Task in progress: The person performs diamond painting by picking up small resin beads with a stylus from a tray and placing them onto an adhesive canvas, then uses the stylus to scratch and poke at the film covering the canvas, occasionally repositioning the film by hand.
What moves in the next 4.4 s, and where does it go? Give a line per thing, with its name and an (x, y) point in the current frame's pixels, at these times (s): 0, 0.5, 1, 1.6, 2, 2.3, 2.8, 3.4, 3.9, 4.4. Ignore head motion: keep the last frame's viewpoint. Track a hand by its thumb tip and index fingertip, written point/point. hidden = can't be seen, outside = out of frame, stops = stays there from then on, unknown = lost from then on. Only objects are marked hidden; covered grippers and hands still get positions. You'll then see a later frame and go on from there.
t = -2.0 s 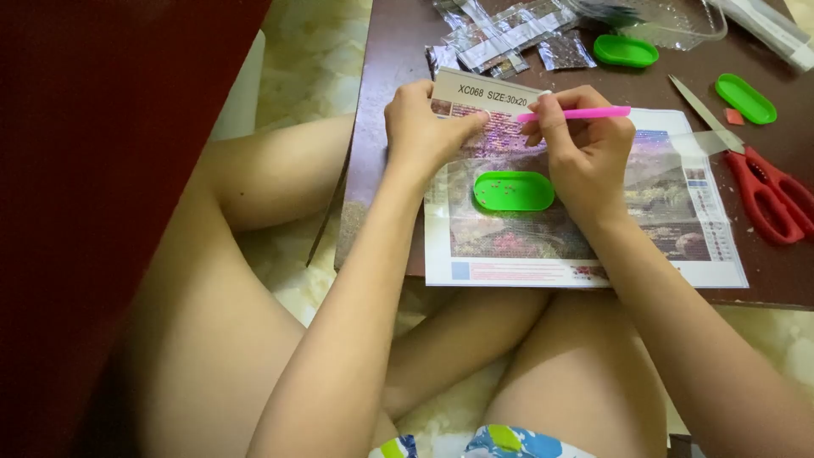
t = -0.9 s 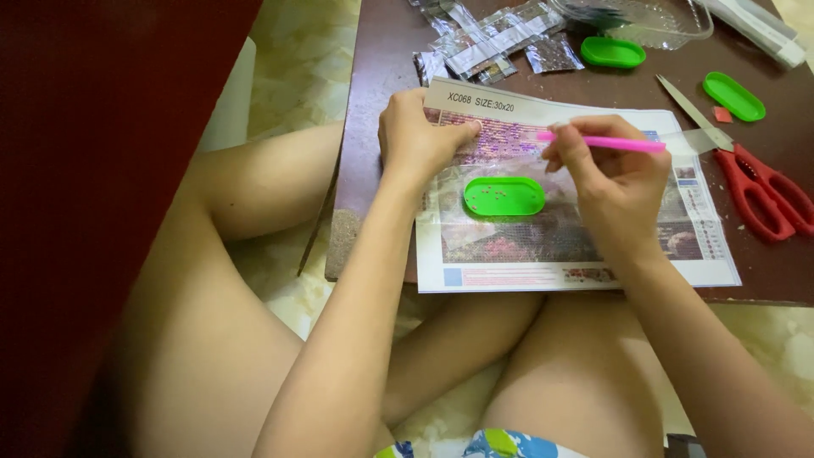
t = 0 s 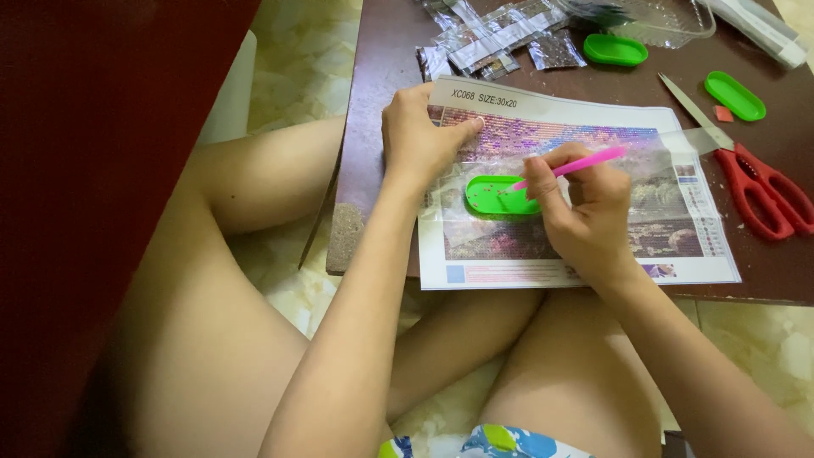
pink stylus pen: (570, 168) (567, 114) (559, 115) (579, 110) (611, 166) (607, 166) (612, 141) (564, 105) (559, 104) (567, 102)
right hand: (530, 167)/(530, 176) (525, 108)/(532, 112) (519, 111)/(525, 113) (535, 101)/(536, 110) (574, 160)/(571, 175) (572, 159)/(570, 176) (569, 133)/(570, 143) (525, 91)/(522, 113) (521, 91)/(520, 111) (531, 87)/(525, 110)

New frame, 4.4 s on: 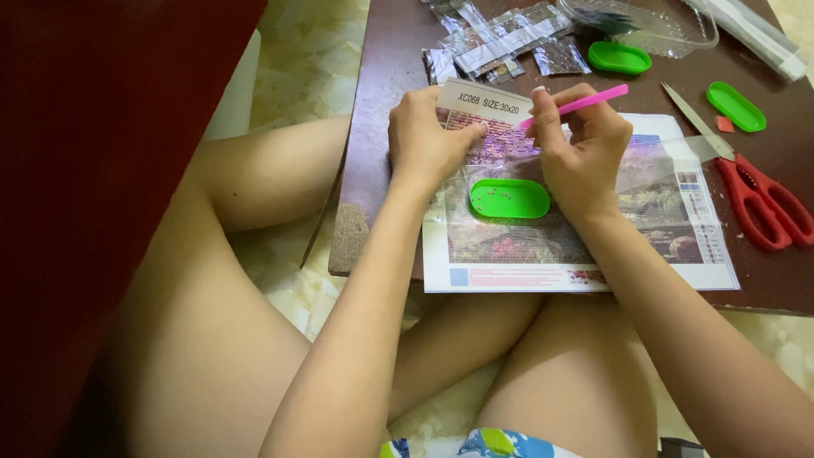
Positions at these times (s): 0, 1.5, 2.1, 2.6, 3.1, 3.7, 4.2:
pink stylus pen: (574, 106) (561, 171) (570, 112) (558, 116) (559, 117) (590, 131) (564, 164)
right hand: (538, 90)/(531, 113) (523, 163)/(522, 181) (529, 98)/(527, 117) (519, 103)/(518, 121) (522, 102)/(522, 122) (549, 115)/(540, 140) (527, 151)/(528, 177)

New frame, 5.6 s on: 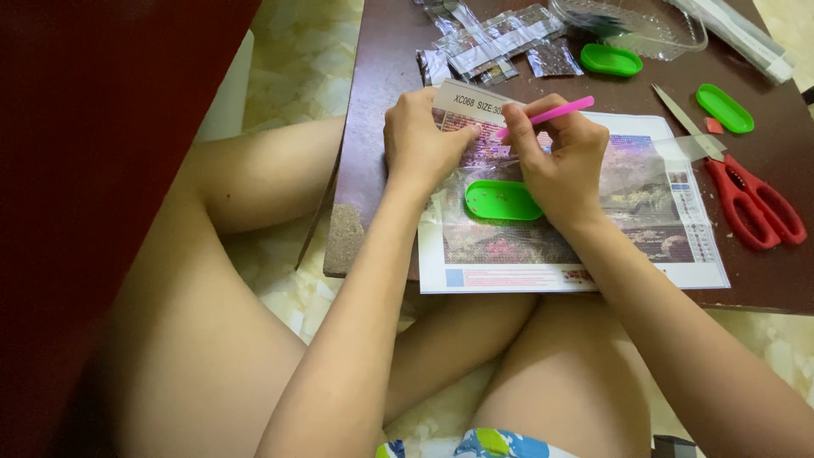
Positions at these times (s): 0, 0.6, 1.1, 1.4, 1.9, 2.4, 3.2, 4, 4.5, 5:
pink stylus pen: (546, 116) (572, 140) (547, 175) (576, 164) (564, 168) (566, 168) (576, 115) (543, 115) (544, 118) (541, 121)
right hand: (508, 106)/(509, 124) (536, 124)/(526, 149) (507, 164)/(506, 188) (546, 145)/(541, 172) (528, 155)/(527, 177) (530, 153)/(528, 178) (535, 106)/(536, 119) (507, 108)/(511, 122) (507, 105)/(508, 130) (503, 106)/(507, 129)

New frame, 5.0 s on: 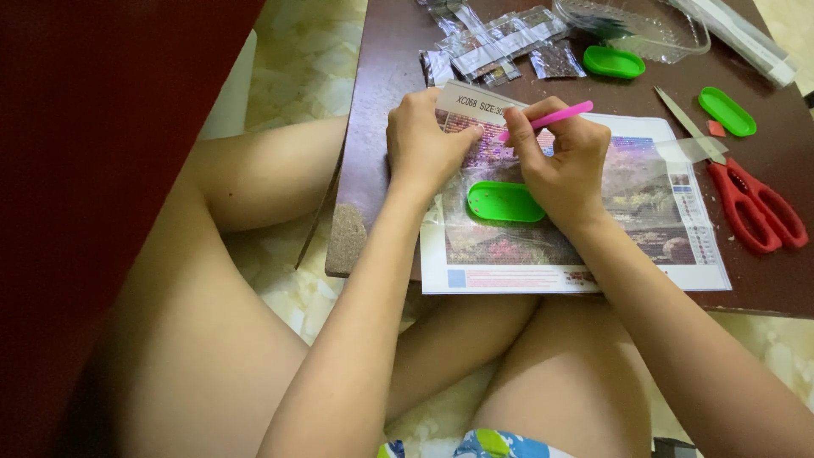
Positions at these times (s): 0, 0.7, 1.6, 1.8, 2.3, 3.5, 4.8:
pink stylus pen: (546, 121) (557, 116) (551, 118) (564, 114) (642, 192) (653, 194) (562, 76)
green tray with beads: (506, 202) (506, 202) (506, 202) (506, 202) (506, 202) (612, 187) (548, 213)
left hand: (478, 133)/(460, 112) (480, 132)/(462, 110) (474, 132)/(464, 109) (478, 131)/(456, 107) (426, 123)/(412, 96) (534, 217)/(513, 165) (489, 165)/(489, 121)
right hand: (508, 106)/(511, 129) (524, 102)/(519, 127) (513, 109)/(515, 123) (526, 106)/(527, 118) (595, 180)/(599, 169) (583, 206)/(621, 178) (566, 97)/(535, 91)

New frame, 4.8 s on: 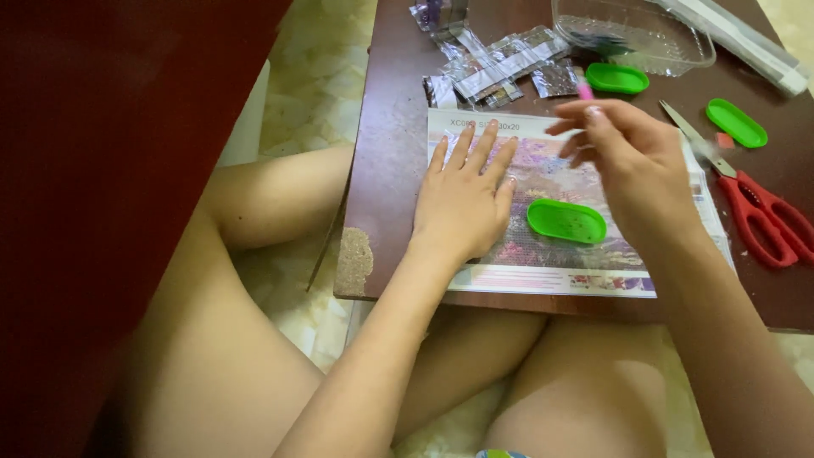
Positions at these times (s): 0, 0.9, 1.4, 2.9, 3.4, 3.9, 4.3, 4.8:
pink stylus pen: (586, 97) (606, 128) (548, 113) (550, 96) (604, 98) (552, 179) (560, 195) (552, 187)
left hand: (509, 182)/(507, 138) (500, 168)/(493, 130) (507, 181)/(485, 130) (506, 182)/(481, 127) (479, 153)/(485, 121) (535, 183)/(541, 149) (523, 189)/(522, 153) (522, 188)/(517, 157)
right hand: (591, 118)/(558, 111) (601, 123)/(583, 110) (539, 115)/(554, 67) (536, 79)/(538, 95) (586, 106)/(557, 145) (556, 170)/(546, 230) (543, 187)/(539, 211) (544, 187)/(541, 192)

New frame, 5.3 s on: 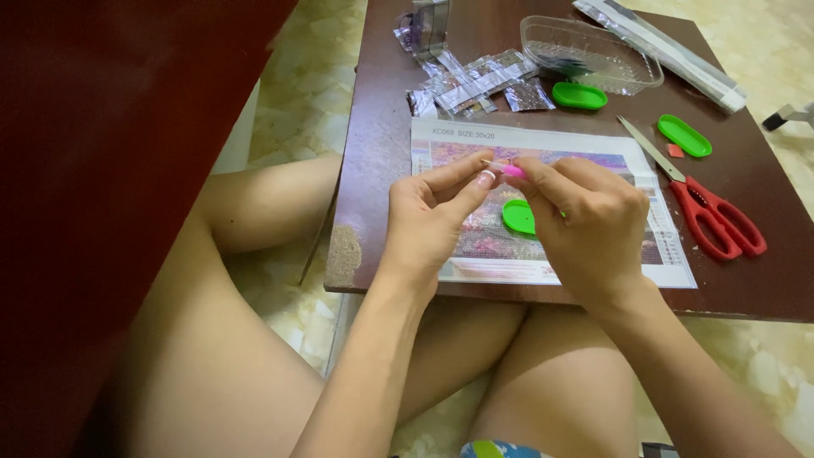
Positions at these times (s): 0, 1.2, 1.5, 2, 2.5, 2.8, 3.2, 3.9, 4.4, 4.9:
pink stylus pen: (516, 173) (627, 181) (629, 170) (568, 129) (561, 118) (504, 117) (497, 115) (496, 107) (497, 120) (497, 111)
left hand: (490, 176)/(486, 150) (375, 162)/(383, 193) (366, 171)/(363, 186) (459, 173)/(455, 191) (475, 168)/(460, 128) (476, 176)/(456, 128) (480, 175)/(459, 126) (478, 177)/(455, 128) (481, 177)/(459, 137) (480, 180)/(460, 141)
right hand: (521, 169)/(519, 169) (617, 179)/(599, 210) (618, 172)/(603, 196) (556, 95)/(546, 127) (552, 86)/(538, 117) (500, 100)/(504, 108) (484, 109)/(496, 121) (485, 96)/(491, 112) (481, 110)/(492, 122) (483, 104)/(493, 117)

